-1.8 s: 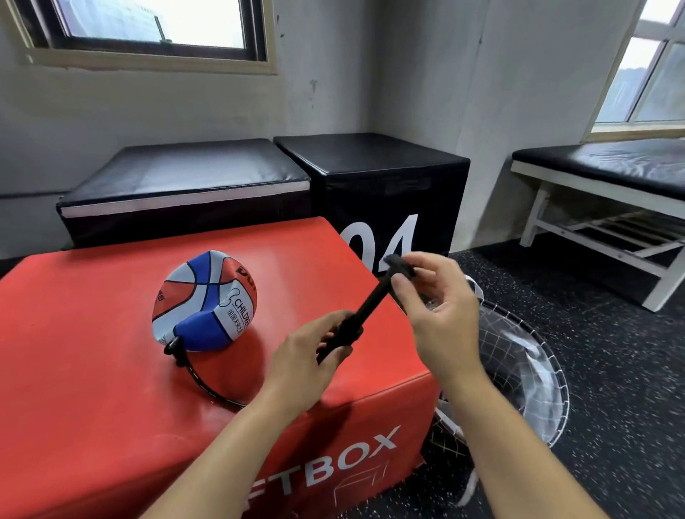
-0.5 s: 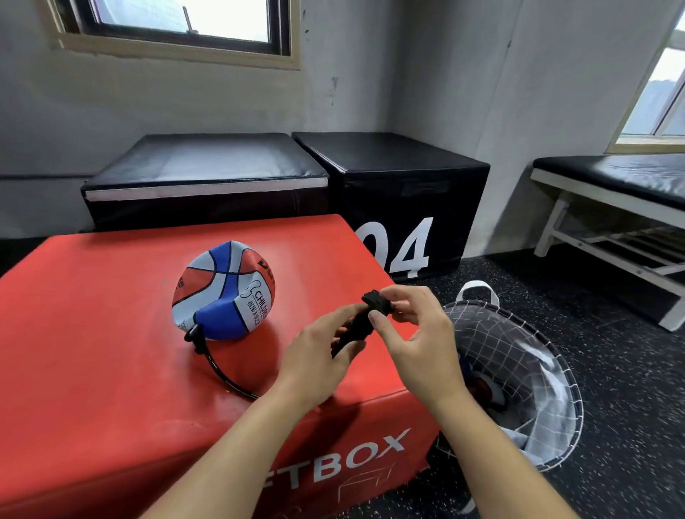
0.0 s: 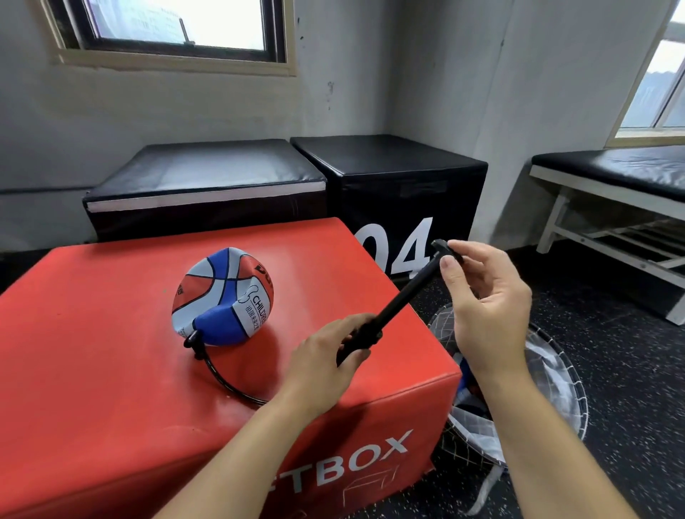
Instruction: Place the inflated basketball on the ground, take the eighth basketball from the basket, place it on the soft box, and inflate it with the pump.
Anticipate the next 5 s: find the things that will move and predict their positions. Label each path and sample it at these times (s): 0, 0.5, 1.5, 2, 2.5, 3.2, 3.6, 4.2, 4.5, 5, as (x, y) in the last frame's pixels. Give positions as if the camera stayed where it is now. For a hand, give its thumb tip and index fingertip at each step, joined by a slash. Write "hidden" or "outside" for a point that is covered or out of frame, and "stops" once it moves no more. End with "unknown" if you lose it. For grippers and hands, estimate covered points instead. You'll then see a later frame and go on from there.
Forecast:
black hand pump with hose: (366, 335) (349, 332) (364, 334) (358, 335) (348, 335) (364, 334) (350, 329) (354, 332) (369, 332) (361, 334)
left hand: (362, 351)/(375, 317) (354, 346)/(358, 299) (358, 351)/(371, 315) (361, 354)/(363, 300) (358, 349)/(358, 296) (355, 352)/(369, 313) (349, 348)/(358, 310) (355, 346)/(363, 306) (361, 351)/(377, 313) (373, 355)/(365, 300)
right hand: (449, 257)/(452, 242) (388, 283)/(384, 272) (426, 267)/(433, 255) (414, 276)/(413, 263) (368, 317)/(365, 303) (435, 254)/(434, 238) (383, 280)/(379, 266) (373, 307)/(369, 294) (427, 265)/(425, 254) (412, 273)/(406, 258)

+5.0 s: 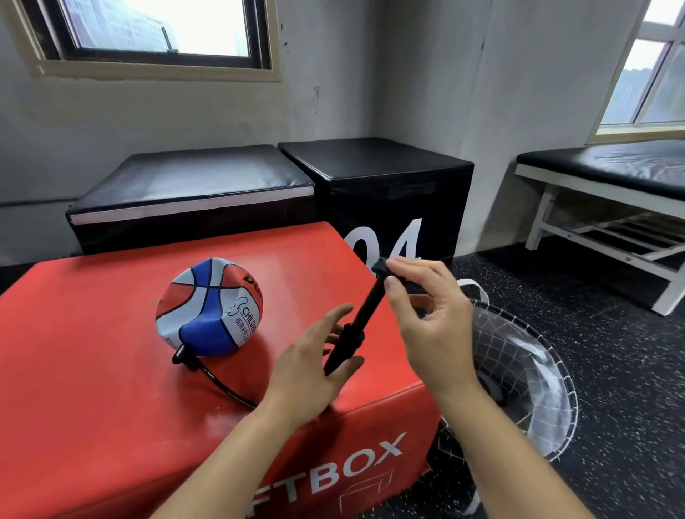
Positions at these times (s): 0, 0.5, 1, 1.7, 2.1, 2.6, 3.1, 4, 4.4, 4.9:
black hand pump with hose: (348, 339) (336, 341) (355, 336) (355, 334) (347, 336) (363, 333) (362, 336) (355, 334) (367, 337) (351, 336)
left hand: (361, 360)/(352, 305) (349, 347)/(346, 303) (352, 351)/(361, 321) (355, 351)/(365, 317) (360, 345)/(351, 301) (362, 347)/(370, 317) (368, 352)/(363, 308) (358, 346)/(364, 311) (367, 351)/(375, 319) (363, 351)/(356, 305)
right hand: (395, 277)/(389, 262) (353, 319)/(347, 304) (395, 274)/(390, 261) (393, 283)/(387, 271) (365, 315)/(357, 302) (408, 276)/(404, 264) (422, 268)/(418, 256) (370, 312)/(368, 296) (443, 258)/(444, 245) (373, 304)/(368, 293)

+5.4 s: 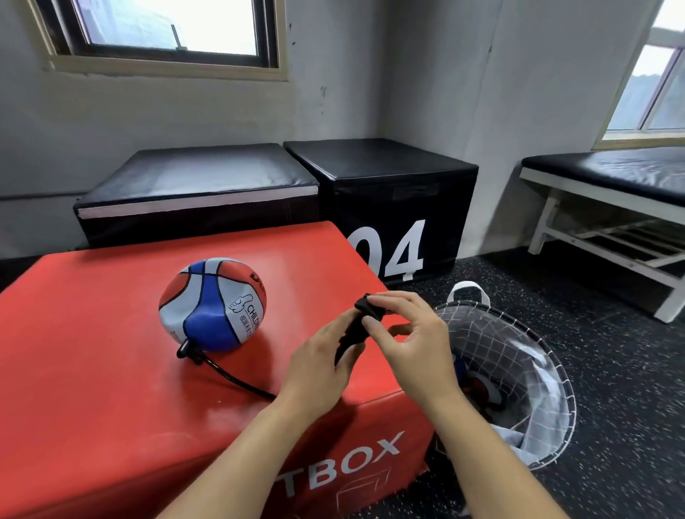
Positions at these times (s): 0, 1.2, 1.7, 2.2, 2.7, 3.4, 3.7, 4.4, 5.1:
black hand pump with hose: (352, 335) (350, 333) (364, 334) (375, 337) (352, 334) (369, 330) (367, 331) (353, 334) (371, 333)
left hand: (360, 343)/(363, 306) (357, 346)/(354, 301) (367, 345)/(370, 311) (378, 353)/(377, 313) (369, 346)/(360, 301) (370, 341)/(377, 310) (369, 343)/(375, 313) (364, 342)/(358, 298) (370, 347)/(376, 310)
right hand: (370, 318)/(368, 297) (366, 310)/(362, 298) (389, 308)/(387, 297) (447, 268)/(443, 254) (368, 307)/(362, 293) (419, 279)/(415, 265) (443, 258)/(441, 244) (369, 312)/(363, 298) (455, 259)/(458, 242)

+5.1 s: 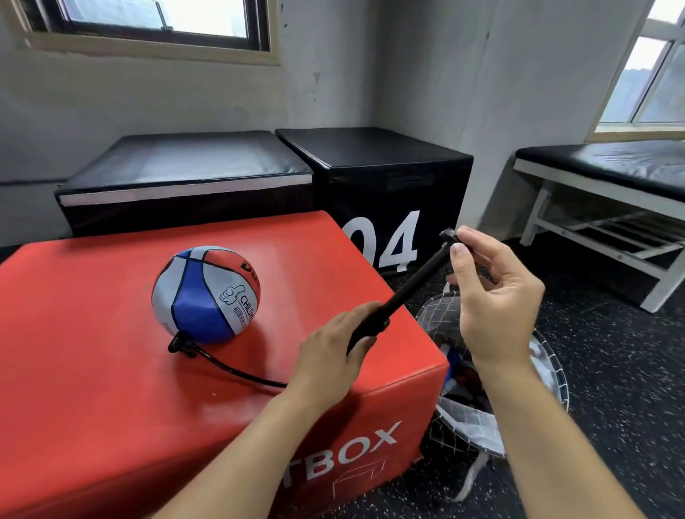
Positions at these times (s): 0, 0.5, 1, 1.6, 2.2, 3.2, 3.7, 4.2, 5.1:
black hand pump with hose: (371, 324) (354, 322) (366, 320) (359, 324) (356, 328) (357, 320) (361, 323) (376, 322) (356, 322)
left hand: (369, 338)/(376, 300) (366, 328)/(351, 278) (360, 333)/(369, 297) (371, 341)/(358, 282) (366, 337)/(363, 297) (364, 335)/(356, 282) (360, 335)/(365, 294) (367, 341)/(379, 299) (361, 335)/(359, 287)
right hand: (460, 248)/(464, 230) (378, 292)/(375, 280) (400, 282)/(398, 270) (402, 267)/(398, 253) (376, 307)/(372, 292) (380, 286)/(376, 272) (382, 303)/(378, 289) (459, 244)/(461, 229) (372, 301)/(369, 286)

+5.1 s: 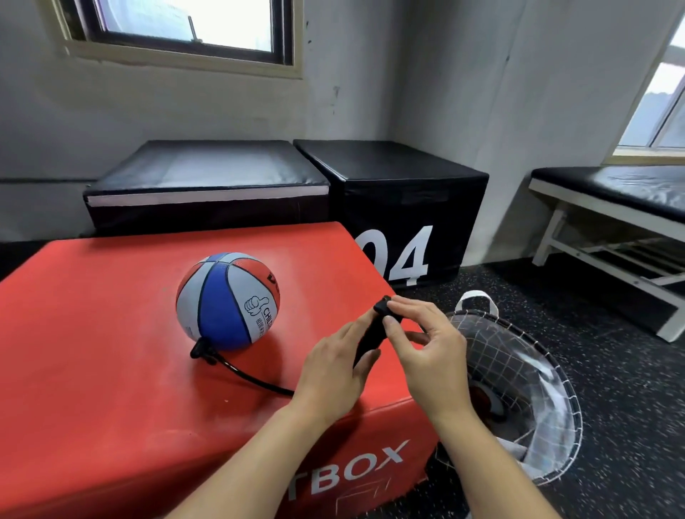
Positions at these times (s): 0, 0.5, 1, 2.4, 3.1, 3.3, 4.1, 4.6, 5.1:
black hand pump with hose: (371, 337) (432, 340) (401, 335) (372, 333) (425, 337) (431, 330) (362, 338) (402, 338) (425, 337)
left hand: (375, 350)/(376, 302) (387, 361)/(401, 320) (385, 353)/(378, 302) (380, 355)/(375, 303) (380, 347)/(379, 312) (382, 349)/(387, 313) (386, 350)/(374, 300) (378, 347)/(381, 311) (389, 355)/(399, 316)
right hand: (389, 318)/(387, 302) (487, 272)/(491, 255) (432, 287)/(429, 274) (419, 269)/(416, 258) (386, 317)/(380, 305) (400, 298)/(394, 288) (405, 294)/(400, 285) (386, 319)/(381, 301) (468, 264)/(471, 247)

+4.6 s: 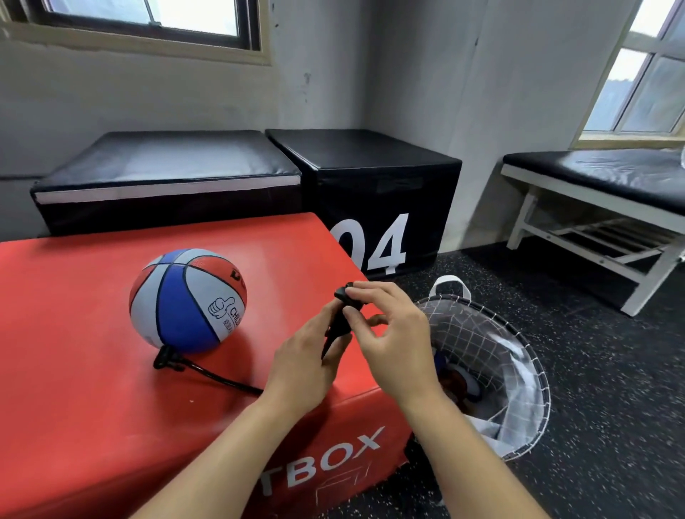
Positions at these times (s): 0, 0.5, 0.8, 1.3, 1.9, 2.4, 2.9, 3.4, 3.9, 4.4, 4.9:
red, white and blue mini basketball: (188, 301) (188, 301) (188, 301) (188, 301) (188, 301) (192, 299) (193, 296) (216, 310) (219, 308) (200, 310) (199, 311)
black hand pump with hose: (337, 325) (364, 322) (338, 325) (332, 325) (339, 310) (308, 312) (193, 355) (193, 355) (193, 355) (193, 355) hidden
left hand: (346, 336)/(348, 300) (358, 343)/(365, 303) (358, 345)/(352, 296) (335, 352)/(340, 304) (314, 328)/(301, 281) (190, 313)/(139, 279) (185, 316)/(144, 277) (165, 302)/(153, 281) (180, 296)/(164, 274) (190, 303)/(180, 272) (193, 310)/(196, 275)
right hand: (350, 307)/(345, 289) (428, 247)/(429, 229) (401, 263)/(398, 250) (355, 297)/(348, 283) (331, 328)/(349, 291) (329, 337)/(331, 301) (226, 322)/(236, 286) (244, 285)/(263, 265) (242, 288)/(256, 266) (194, 300)/(206, 275) (211, 306)/(205, 292)

